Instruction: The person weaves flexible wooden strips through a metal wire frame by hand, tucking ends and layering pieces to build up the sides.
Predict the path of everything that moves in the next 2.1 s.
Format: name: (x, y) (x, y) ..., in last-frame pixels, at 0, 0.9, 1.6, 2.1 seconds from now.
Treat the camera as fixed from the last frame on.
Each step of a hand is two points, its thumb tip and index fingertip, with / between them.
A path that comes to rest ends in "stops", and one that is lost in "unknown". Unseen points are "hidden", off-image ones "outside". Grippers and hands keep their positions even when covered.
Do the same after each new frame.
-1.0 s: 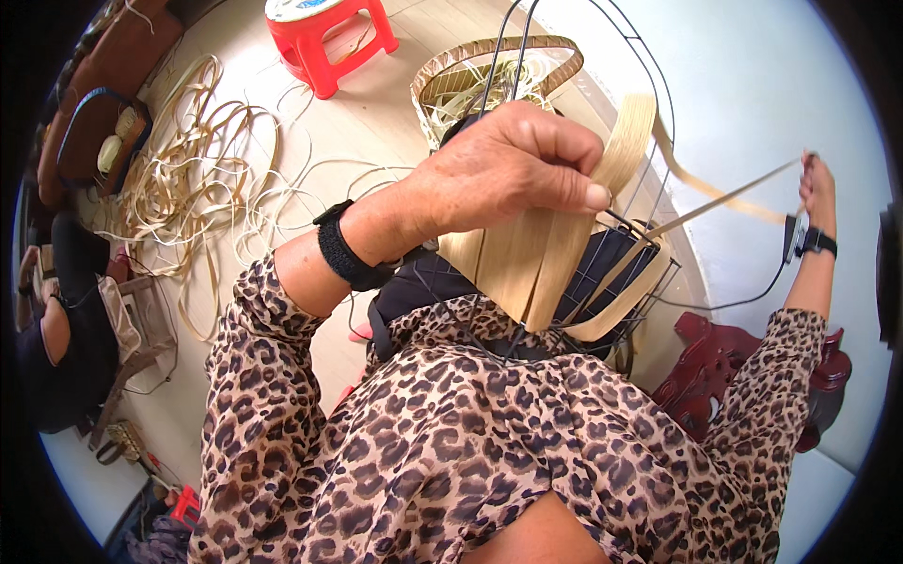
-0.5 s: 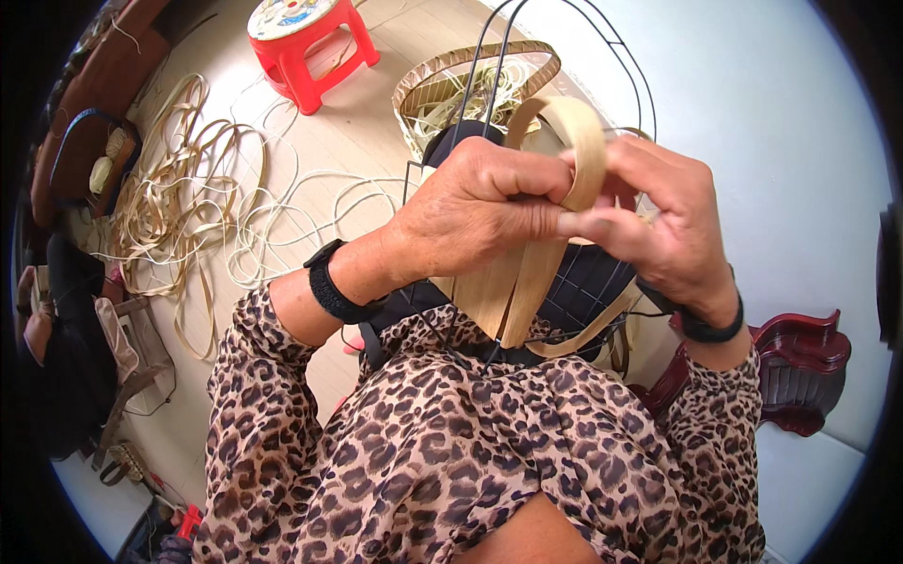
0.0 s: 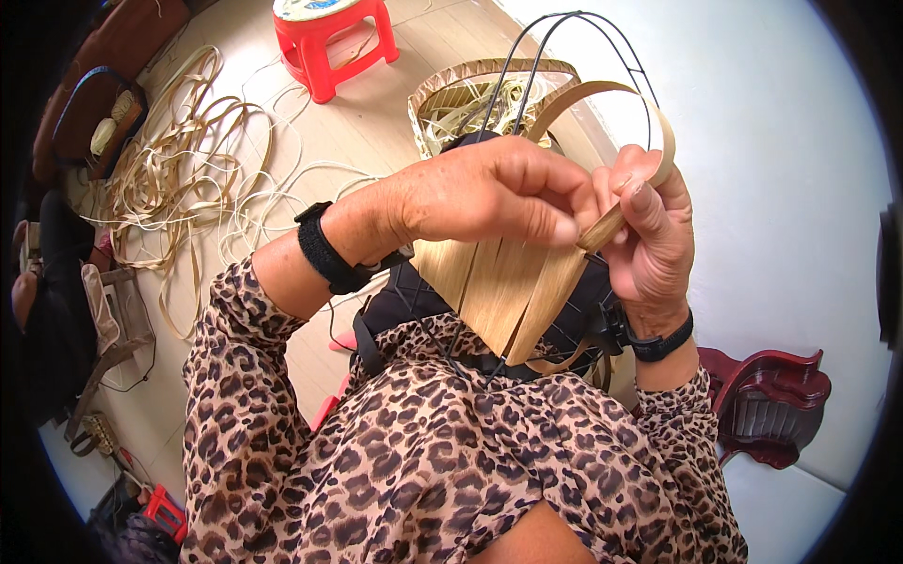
black wire basket frame, partly woven: (543, 261) (556, 263) (562, 267) (558, 271)
long flat tan wooden strip: (649, 113) (678, 114) (699, 131) (638, 149)
left hand: (587, 237)/(597, 225) (585, 244)/(573, 245) (571, 256)/(586, 230) (555, 220)/(556, 218)
right hand: (645, 181)/(633, 168) (678, 154)/(658, 135) (693, 150)/(663, 142) (709, 134)/(669, 121)

